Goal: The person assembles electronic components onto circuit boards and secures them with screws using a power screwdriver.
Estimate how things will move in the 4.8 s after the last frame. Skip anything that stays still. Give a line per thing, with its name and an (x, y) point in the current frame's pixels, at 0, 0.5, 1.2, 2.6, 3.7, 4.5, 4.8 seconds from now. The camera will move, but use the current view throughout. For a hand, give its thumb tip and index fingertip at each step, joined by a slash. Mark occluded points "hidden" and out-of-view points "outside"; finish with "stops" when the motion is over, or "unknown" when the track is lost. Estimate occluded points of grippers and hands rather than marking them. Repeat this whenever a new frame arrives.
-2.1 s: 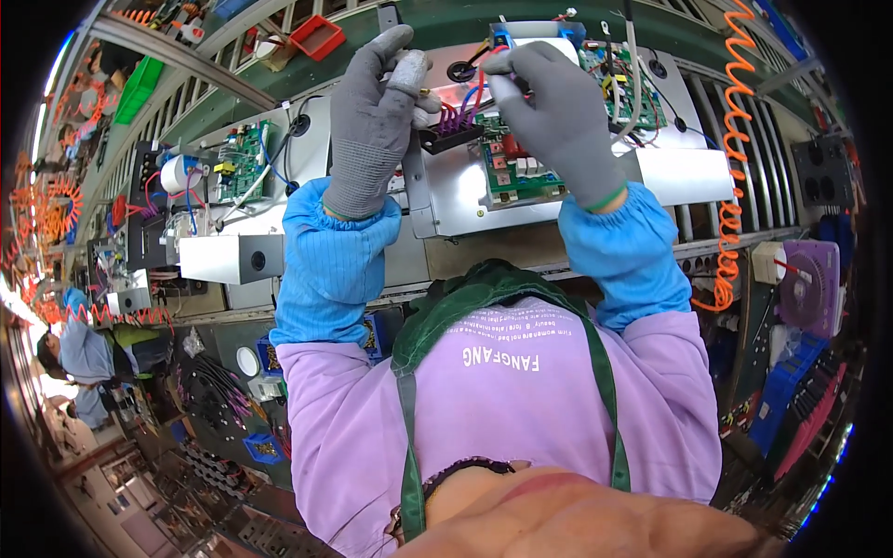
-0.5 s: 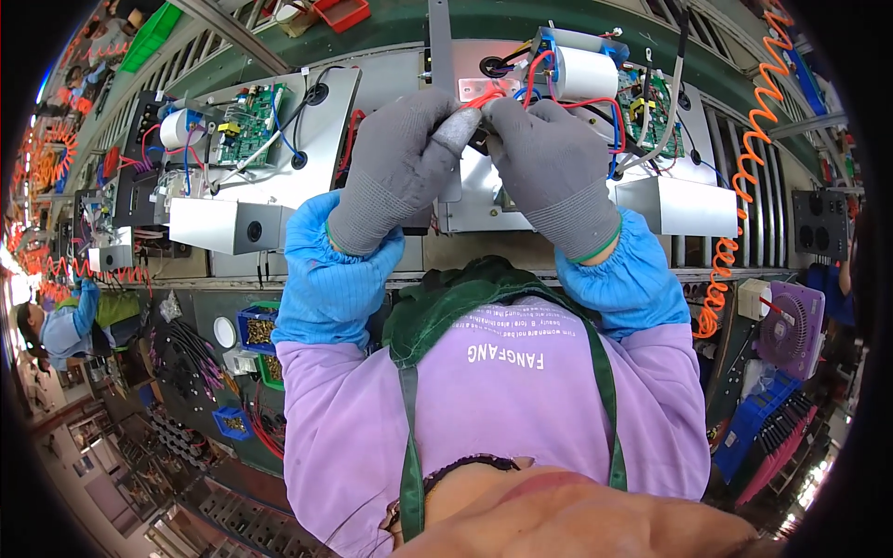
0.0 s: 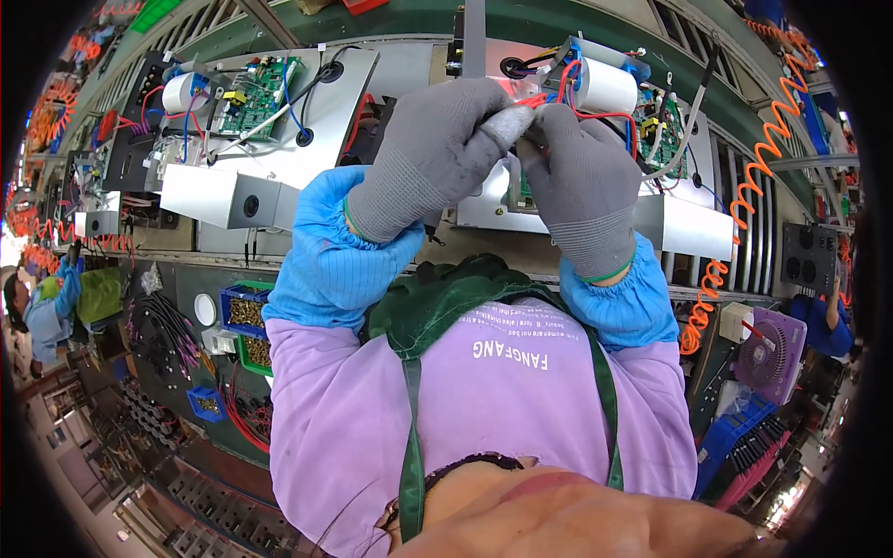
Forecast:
pneumatic screwdriver: hidden hidden hidden hidden (634, 327) (702, 343) (715, 257)
black terminal block with red wires: (511, 160) (459, 224) hidden hidden (503, 93) (515, 95) (524, 99)
left hand: (523, 121)/(506, 115) (525, 122)/(504, 119) (492, 155)/(481, 117) (519, 19)/(553, 8) (506, 65)/(511, 55) (527, 70)/(537, 59) (526, 69)/(538, 52)
right hand: (529, 141)/(541, 131) (538, 146)/(540, 129) (560, 105)/(537, 86) (577, 116)/(574, 103) (629, 327)/(632, 326) (722, 369)/(732, 355) (740, 250)/(753, 240)

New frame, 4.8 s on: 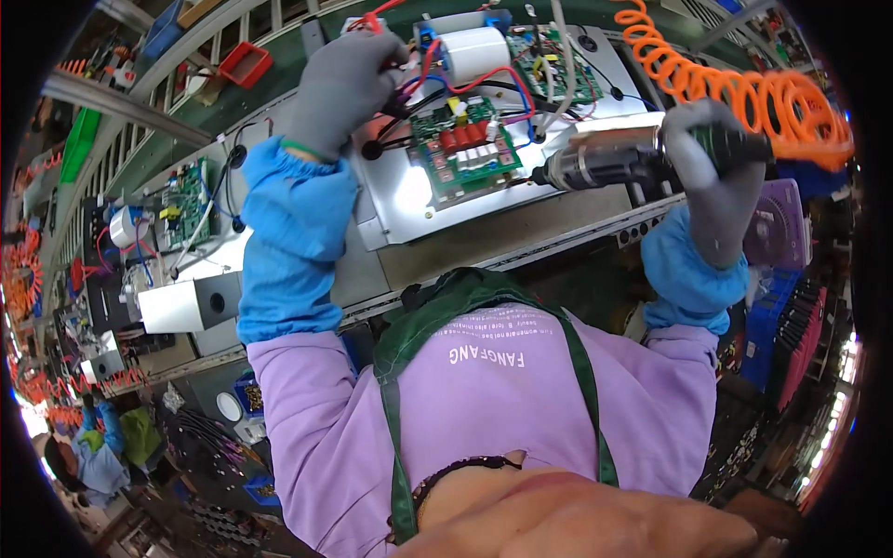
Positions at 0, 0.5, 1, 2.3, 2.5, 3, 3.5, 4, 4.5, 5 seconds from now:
pneumatic screwdriver: (635, 156) (560, 124) outside outside outside outside outside outside stops
black terminal block with red wires: (395, 106) (391, 113) (398, 98) (387, 84) stops
left hand: (381, 79)/(384, 58) (389, 79)/(399, 68) (380, 94)/(385, 82) (372, 88)/(370, 76) (374, 88)/(373, 75) (362, 75)/(356, 65) (362, 69)/(352, 49) stops
right hand: (659, 135)/(667, 117) (530, 177)/(511, 121) unknown

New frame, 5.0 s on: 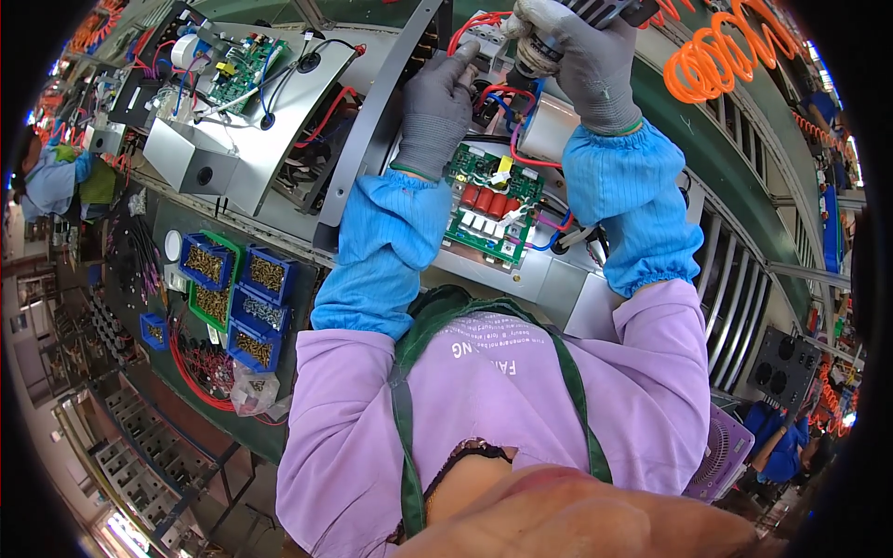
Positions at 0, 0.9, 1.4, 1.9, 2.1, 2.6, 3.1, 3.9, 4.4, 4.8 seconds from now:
pneumatic screwdriver: (572, 22) (522, 24) (518, 22) (532, 26) (536, 26) (543, 28) (518, 27) (527, 23) outside (466, 4)
left hand: (470, 69)/(476, 43) (473, 77)/(476, 51) (475, 75)/(468, 61) (472, 74)/(466, 54) (470, 76)/(468, 54) (466, 78)/(468, 54) (464, 100)/(473, 84) (459, 111)/(458, 86) (444, 150)/(442, 129) (451, 150)/(446, 131)
right hand: (530, 5)/outside (476, 14)/outside (470, 24)/outside (485, 27)/outside (489, 21)/outside (501, 15)/outside (484, 54)/(467, 22) (480, 47)/(470, 27) outside (407, 33)/outside

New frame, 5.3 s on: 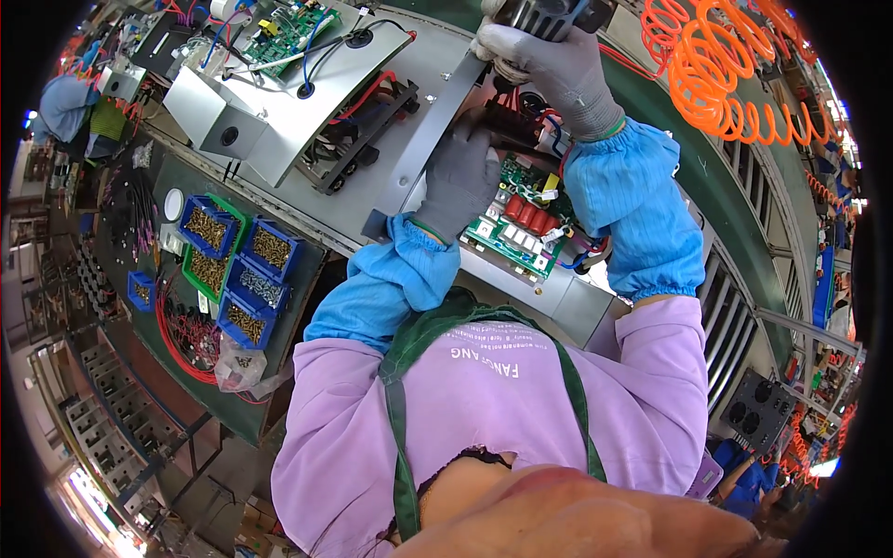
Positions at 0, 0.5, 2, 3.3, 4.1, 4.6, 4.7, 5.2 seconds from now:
pneumatic screwdriver: (541, 20) (544, 19) (541, 29) (634, 96) (623, 72) (627, 78) (629, 76) (653, 89)
left hand: (492, 158)/(489, 140) (492, 158)/(490, 143) (455, 189)/(461, 175) (55, 307)/(38, 208) (135, 465)/(61, 435) unknown
right hand: (486, 36)/(494, 4) (488, 24)/outside (503, 20)/(518, 3) (579, 83)/(605, 46) (572, 89)/(579, 49) (571, 94)/(574, 54) (571, 89)/(578, 49) (602, 85)/(611, 59)

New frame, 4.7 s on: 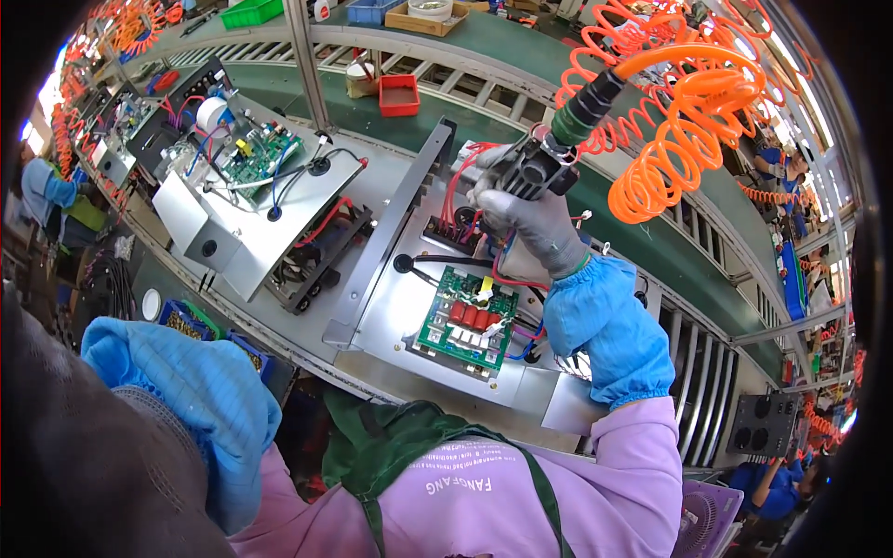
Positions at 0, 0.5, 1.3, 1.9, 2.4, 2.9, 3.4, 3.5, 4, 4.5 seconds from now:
pneumatic screwdriver: (530, 170) (552, 175) (604, 190) (567, 182) (645, 196) (653, 252) (635, 236) (635, 237) (614, 235) (538, 256)
left hand: (112, 347)/(66, 134) (274, 356)/(261, 337) (256, 405)/(240, 396) (235, 405)/(234, 397) (218, 391)/(214, 383) (408, 329)/(434, 324) (413, 311)/(435, 302) (417, 310)/(435, 300) (443, 341)/(444, 315) (470, 350)/(461, 331)
right hand: (481, 196)/(485, 158) (508, 185)/(514, 159) (577, 192)/(566, 164) (525, 193)/(533, 158) (609, 188)/(605, 127) (638, 259)/(606, 169) (608, 238)/(585, 170) (603, 243)/(580, 175) (553, 251)/(548, 188) (467, 277)/(470, 226)

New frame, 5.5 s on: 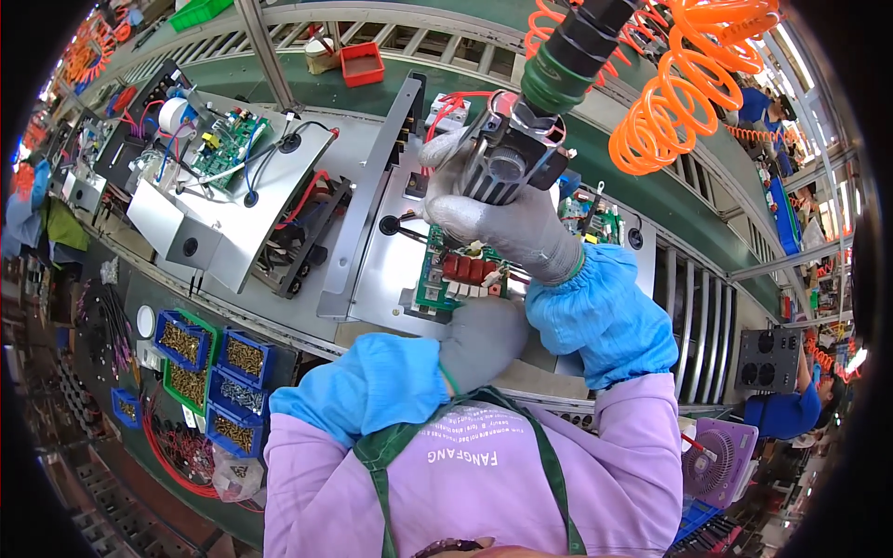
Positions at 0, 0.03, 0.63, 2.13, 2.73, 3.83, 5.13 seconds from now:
pneumatic screwdriver: (502, 160) (503, 160) (499, 157) (567, 176) (591, 173) (540, 183) (542, 176)
handful of small silver screws: hidden hidden hidden (419, 309) (420, 285) hidden hidden
left hand: (512, 332)/(509, 319) (514, 333)/(510, 323) (465, 309)/(463, 291) (381, 264)/(447, 274) (405, 289)/(422, 274) (404, 299)/(418, 285) (412, 311)/(429, 296)
right hand: (433, 211)/(432, 162) (432, 212)/(431, 162) (432, 210)/(429, 160) (503, 224)/(474, 143) (515, 212)/(491, 135) (474, 216)/(468, 155) (476, 223)/(461, 157)

